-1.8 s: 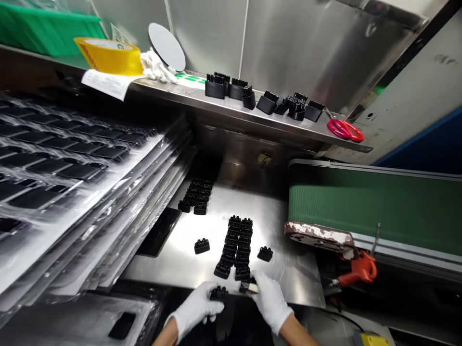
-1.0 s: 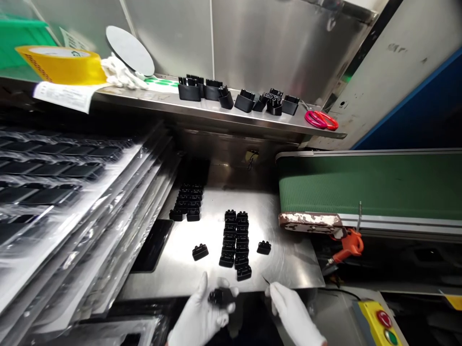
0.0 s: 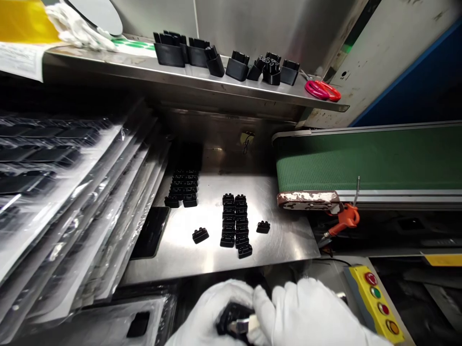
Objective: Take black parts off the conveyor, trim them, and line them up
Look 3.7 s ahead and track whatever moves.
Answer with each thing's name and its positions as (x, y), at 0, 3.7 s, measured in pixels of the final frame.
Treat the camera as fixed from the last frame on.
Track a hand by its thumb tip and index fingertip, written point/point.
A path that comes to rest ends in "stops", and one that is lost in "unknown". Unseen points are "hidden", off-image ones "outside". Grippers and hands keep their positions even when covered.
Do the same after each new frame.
left hand: outside/(251, 310) (287, 222)/(283, 211)
right hand: (271, 307)/(263, 293) (320, 230)/(304, 237)

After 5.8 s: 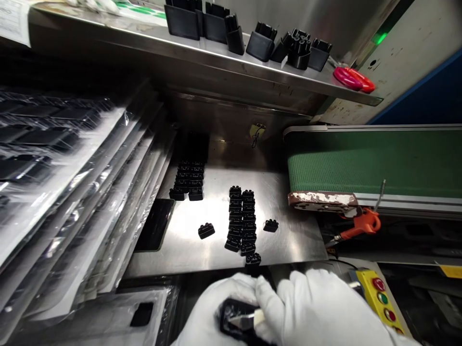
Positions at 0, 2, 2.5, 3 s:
trimming knife: (254, 318) (288, 221) (294, 222) (294, 222)
black plastic part: (240, 320) (230, 254) stops
left hand: outside/(255, 327) (229, 243)/(237, 260) (230, 260)/(222, 238) (234, 259)/(223, 232)
right hand: (265, 305)/(261, 289) (284, 237)/(285, 224) (247, 265)/(258, 234) (247, 258)/(260, 230)

